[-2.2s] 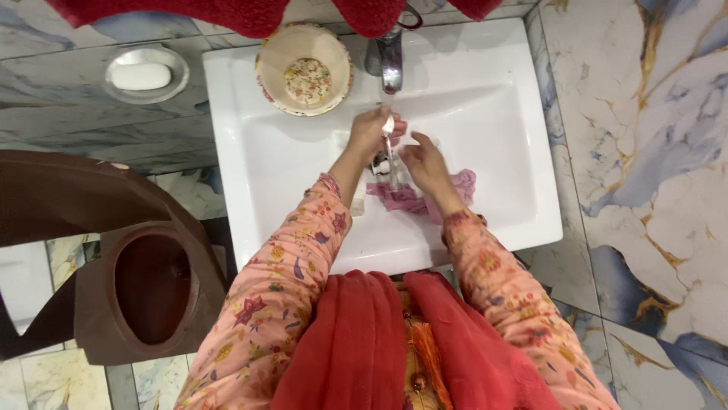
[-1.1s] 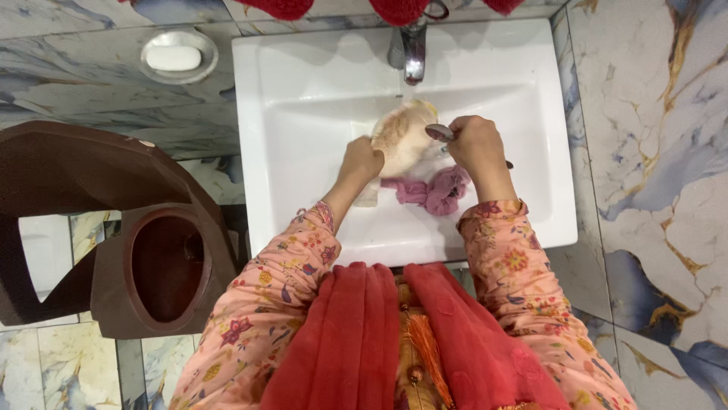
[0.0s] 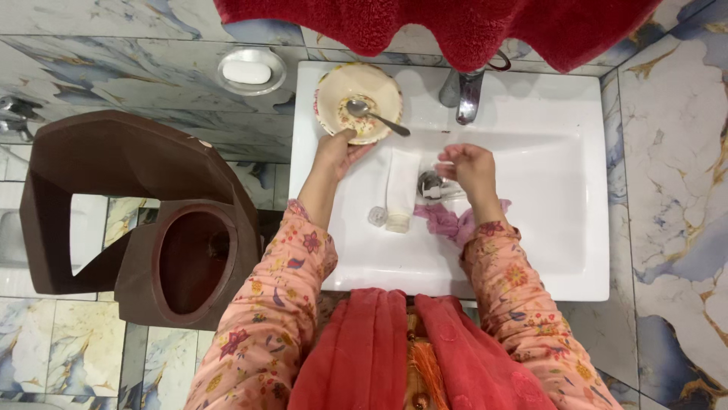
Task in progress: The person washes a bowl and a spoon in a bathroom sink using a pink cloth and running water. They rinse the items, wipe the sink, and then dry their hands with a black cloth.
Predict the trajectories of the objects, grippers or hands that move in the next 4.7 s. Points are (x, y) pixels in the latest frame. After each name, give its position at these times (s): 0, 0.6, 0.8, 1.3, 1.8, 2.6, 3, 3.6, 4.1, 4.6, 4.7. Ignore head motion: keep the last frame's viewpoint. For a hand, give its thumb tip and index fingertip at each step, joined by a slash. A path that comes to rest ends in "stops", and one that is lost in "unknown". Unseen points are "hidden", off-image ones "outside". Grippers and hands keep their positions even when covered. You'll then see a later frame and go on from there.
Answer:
pink cloth with dark scrubber: (455, 221) (458, 195) (443, 151) (459, 162) (484, 195) (465, 209) (480, 217) (511, 232) outside outside outside
left hand: (354, 131)/(358, 132) (419, 153)/(426, 164) (429, 143)/(427, 132) (457, 127)/(447, 129) (490, 144)/(468, 94) (474, 173)/(474, 188) (497, 174)/(479, 197) (531, 206)/(504, 216) (490, 407)/(502, 391) outside outside
right hand: (452, 149)/(446, 148) (464, 191)/(466, 181) (457, 146)/(451, 132) (461, 150)/(459, 140) (481, 187)/(481, 174) (459, 206)/(489, 166) (465, 207)/(489, 200) (477, 233)/(522, 210) outside outside outside

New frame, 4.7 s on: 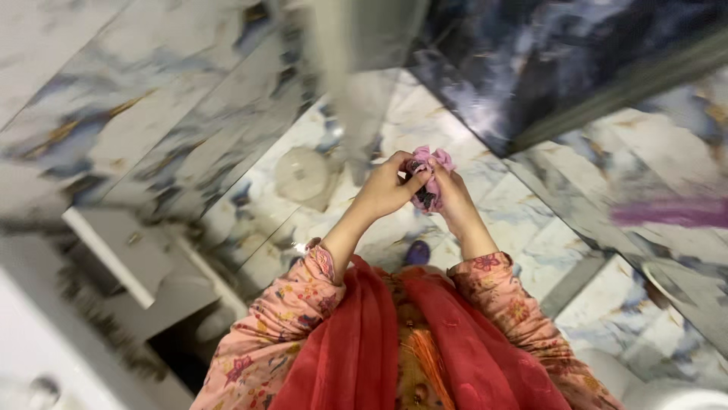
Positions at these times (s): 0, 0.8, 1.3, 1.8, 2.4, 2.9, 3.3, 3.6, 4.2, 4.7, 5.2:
pink cloth with dark scrubber: (428, 177) outside outside outside outside outside outside outside outside outside outside
left hand: (428, 175)/(417, 160) outside outside outside outside outside outside outside outside outside outside
right hand: (436, 160)/(422, 161) outside outside outside outside outside outside outside outside outside outside

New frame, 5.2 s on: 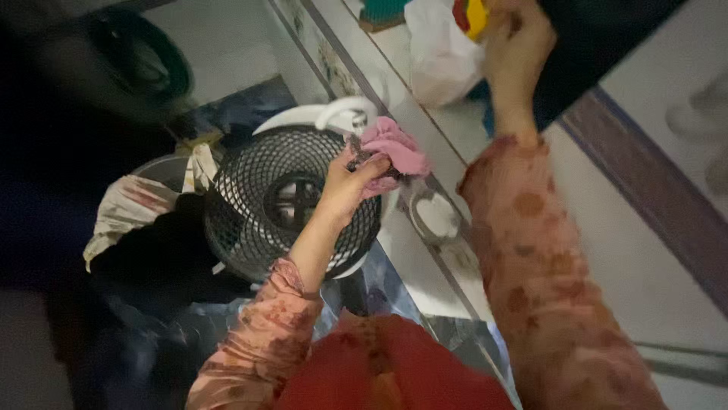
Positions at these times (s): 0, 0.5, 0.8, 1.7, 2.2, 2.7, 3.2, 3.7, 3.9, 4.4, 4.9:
pink cloth with dark scrubber: (388, 157) (379, 119) (380, 119) (360, 199) (354, 286) (412, 373) outside outside outside outside outside
white plastic bag: (444, 51) (462, 31) (462, 29) (438, 97) hidden hidden hidden hidden hidden hidden hidden
left hand: (382, 161)/(383, 145) (376, 123)/(373, 110) (378, 123)/(378, 113) (356, 208)/(355, 188) (356, 292)/(355, 272) (404, 371)/(404, 346) outside outside outside outside outside
right hand: (501, 11)/(498, 10) (441, 33)/(443, 29) (445, 42)/(448, 36) (381, 191)/(377, 179) (373, 282)/(355, 273) (441, 371)/(420, 364) outside outside outside outside outside

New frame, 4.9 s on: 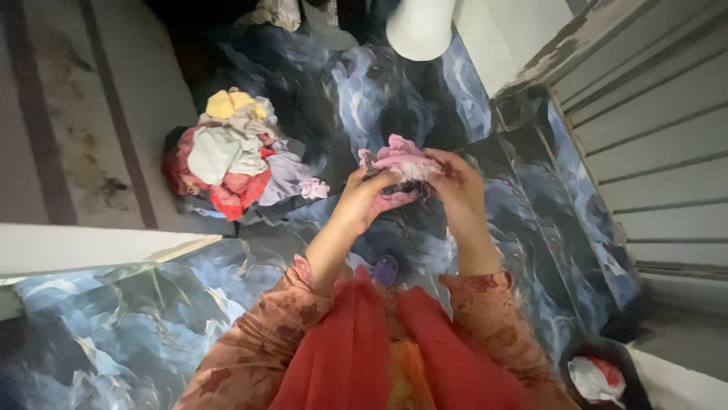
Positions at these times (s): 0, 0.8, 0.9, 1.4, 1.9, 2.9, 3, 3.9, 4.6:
pink cloth with dark scrubber: (400, 169) (130, 297) (106, 313) outside outside outside outside outside outside
left hand: (392, 175)/(398, 159) (130, 308)/(138, 290) (103, 323)/(108, 304) outside outside outside outside outside outside
right hand: (433, 175)/(429, 155) (164, 298)/(161, 287) (142, 310)/(139, 297) outside/(1, 406) outside outside outside outside outside

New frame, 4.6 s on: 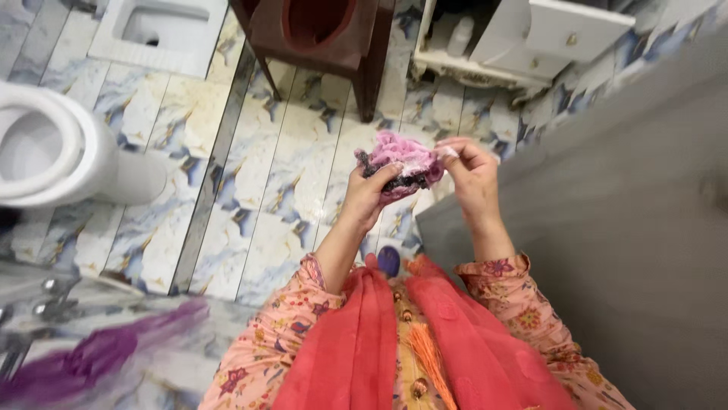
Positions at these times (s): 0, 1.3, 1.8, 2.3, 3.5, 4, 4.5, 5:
pink cloth with dark scrubber: (402, 165) outside outside outside outside outside outside outside
left hand: (395, 167)/(397, 158) outside outside outside outside outside outside outside
right hand: (445, 151)/(441, 148) outside outside outside outside outside outside outside

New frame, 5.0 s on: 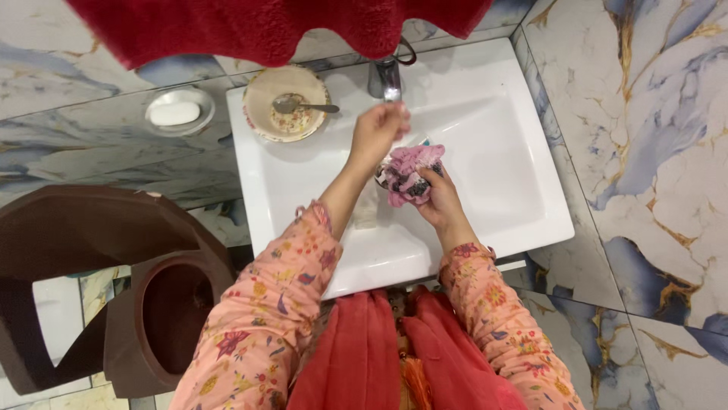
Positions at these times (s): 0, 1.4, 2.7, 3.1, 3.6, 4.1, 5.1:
pink cloth with dark scrubber: (411, 173) (405, 164) (441, 179) (434, 160) (407, 144) (391, 139) (450, 186)
left hand: (402, 109)/(407, 105) (410, 88)/(408, 103) (444, 183)/(442, 161) (429, 172)/(428, 167) (421, 68)/(399, 57) (415, 58)/(395, 57) (438, 163)/(449, 171)
right hand: (421, 171)/(418, 154) (423, 134)/(403, 139) (462, 156)/(452, 159) (440, 155)/(434, 152) (425, 123)/(408, 118) (400, 116)/(390, 109) (473, 157)/(455, 170)

